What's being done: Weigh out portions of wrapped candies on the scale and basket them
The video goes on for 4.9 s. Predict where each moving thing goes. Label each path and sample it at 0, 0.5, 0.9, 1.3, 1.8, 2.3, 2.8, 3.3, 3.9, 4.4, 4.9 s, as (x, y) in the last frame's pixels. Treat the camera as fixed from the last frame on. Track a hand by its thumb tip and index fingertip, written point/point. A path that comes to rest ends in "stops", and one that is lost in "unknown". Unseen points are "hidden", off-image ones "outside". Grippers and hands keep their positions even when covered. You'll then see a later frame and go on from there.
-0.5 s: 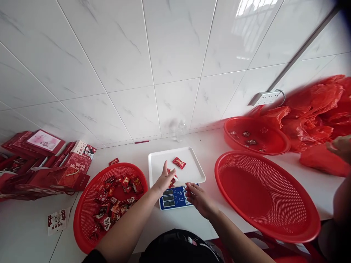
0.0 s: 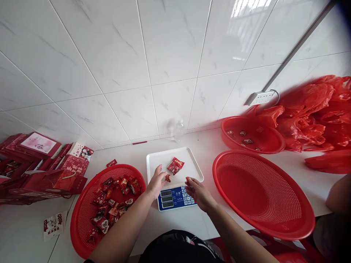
small red wrapped candy: (188, 183) (184, 170) stops
dark red wrapped candy: hidden hidden hidden hidden hidden hidden hidden (130, 176) (163, 161) stops
small red wrapped candy: hidden hidden hidden hidden hidden hidden hidden hidden (165, 180) (172, 177) (172, 177)
left hand: (166, 172)/(162, 165) (133, 186)/(132, 179) (135, 193)/(128, 185) (130, 190)/(129, 191) (132, 191)/(132, 187) (140, 190)/(138, 190) unknown
right hand: (188, 178)/(187, 180) (183, 181)/(182, 173) (182, 195)/(180, 190) (180, 198)/(178, 193) (179, 197)/(178, 193) (179, 197)/(178, 194) (180, 198)/(178, 194) (182, 200)/(179, 196) (184, 203)/(182, 198) (186, 190)/(183, 184) (174, 173)/(170, 166)

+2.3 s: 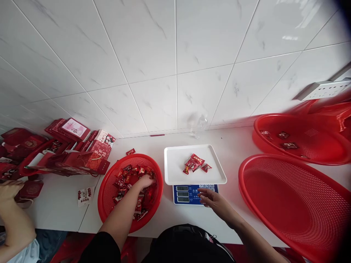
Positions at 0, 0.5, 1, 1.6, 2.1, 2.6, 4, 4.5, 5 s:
red oval plastic basket: (296, 207) (296, 207) (296, 207) (296, 207) (296, 207) (296, 207) (305, 208) (290, 197) (290, 197)
small red wrapped candy: (206, 168) (206, 168) (206, 168) (206, 168) (206, 168) (206, 168) (206, 168) (206, 168) (199, 165)
dark red wrapped candy: hidden hidden (149, 166) (183, 155) stops
small red wrapped candy: hidden hidden hidden (186, 175) (195, 174) stops
right hand: (199, 195)/(197, 191) (200, 196)/(197, 192) (202, 199)/(198, 194) (205, 202)/(201, 196) (206, 189)/(203, 182) (193, 169)/(189, 161) (240, 191)/(240, 183) (202, 172)/(200, 161) (200, 167)/(192, 161)

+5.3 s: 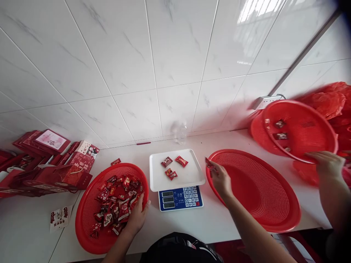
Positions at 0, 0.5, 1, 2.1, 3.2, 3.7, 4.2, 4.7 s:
bright red wrapped candy: (182, 161) (182, 161) (167, 159) hidden hidden hidden hidden hidden
bunch of red and gold candies: (170, 173) (170, 173) (162, 165) hidden hidden hidden hidden hidden
small red wrapped candy: (210, 164) (252, 193) (252, 193) (252, 193) hidden hidden hidden hidden
small red wrapped candy: (173, 175) (173, 175) (164, 167) hidden hidden hidden hidden hidden
pair of red and white candy packets: hidden hidden hidden hidden (112, 191) (115, 200) (156, 177) (172, 170)
left hand: (149, 201)/(144, 192) (149, 202)/(143, 193) (149, 203)/(143, 195) (138, 207)/(132, 194) (113, 191)/(117, 188) (112, 193)/(121, 187) (151, 166)/(153, 167) (169, 160)/(170, 158)
right hand: (212, 169)/(207, 162) (173, 178)/(176, 162) (160, 171)/(161, 162) unknown

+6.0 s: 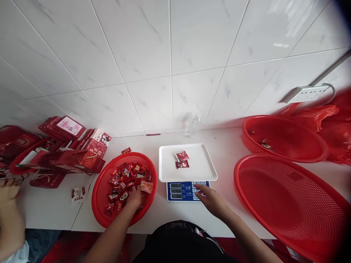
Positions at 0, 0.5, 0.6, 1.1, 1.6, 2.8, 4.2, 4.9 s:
long red and white candy: hidden hidden hidden (185, 194) (197, 177) (194, 168) stops
handful of red wrapped candies: hidden (128, 181) (128, 180) (176, 177) (170, 178) (174, 190) (177, 195) (177, 203)
left hand: (142, 196)/(140, 188) (133, 185)/(130, 179) (133, 180)/(129, 176) (182, 173)/(180, 170) (172, 171)/(171, 171) (177, 179)/(181, 183) (182, 188)/(181, 188) (185, 194)/(184, 192)
right hand: (197, 192)/(193, 186) (199, 192)/(195, 185) (198, 191)/(194, 185) (189, 181)/(183, 177) (201, 169)/(199, 168) (186, 181)/(182, 177) (184, 185)/(183, 180) (183, 203)/(177, 192)

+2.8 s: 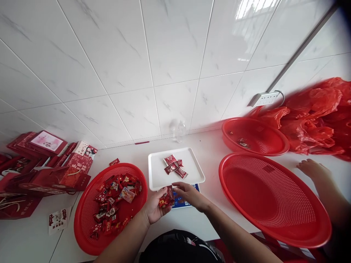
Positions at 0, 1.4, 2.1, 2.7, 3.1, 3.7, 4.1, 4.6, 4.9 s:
handful of red wrapped candies: (166, 199) (169, 204) (169, 212) (165, 218) (166, 201) (164, 187) (166, 170) stops
small orange-red candy: hidden hidden hidden (176, 201) (181, 198) (182, 202) (187, 201) (175, 204) hidden
left hand: (167, 186)/(171, 190) (172, 195)/(171, 195) (175, 201)/(174, 199) (171, 197)/(175, 206) (165, 205)/(166, 194) (163, 177)/(164, 180) (166, 168)/(166, 168) (176, 195)/(180, 196) (161, 171)/(164, 173)
right hand: (174, 187)/(172, 184) (173, 191)/(172, 186) (173, 210)/(167, 200) (176, 199)/(177, 206) (182, 195)/(185, 205) (182, 198)/(183, 207) (187, 197)/(186, 206) (176, 198)/(172, 203) (179, 203)/(175, 202)

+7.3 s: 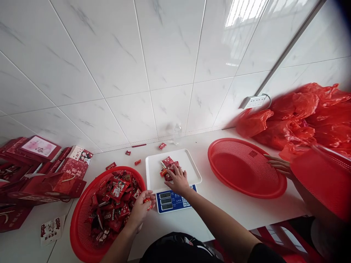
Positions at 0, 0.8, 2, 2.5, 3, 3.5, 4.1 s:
pair of red and white candy packets: (168, 164) (168, 164) (164, 166) (206, 161) hidden hidden hidden
long red and white candy: (178, 172) (198, 162) (248, 196) stops
handful of red wrapped candies: (163, 173) (163, 173) (163, 169) (205, 165) hidden hidden hidden
left hand: (153, 201)/(153, 193) (145, 199)/(145, 192) (146, 201)/(145, 196) (149, 203)/(149, 191) (136, 206)/(137, 195) (132, 213)/(137, 200) (115, 195)/(118, 199)
right hand: (166, 182)/(167, 170) (195, 161)/(193, 159) (161, 172)/(159, 168) (203, 157)/(203, 155) (206, 177)/(207, 171) (178, 199)/(174, 194) (175, 213)/(172, 208)

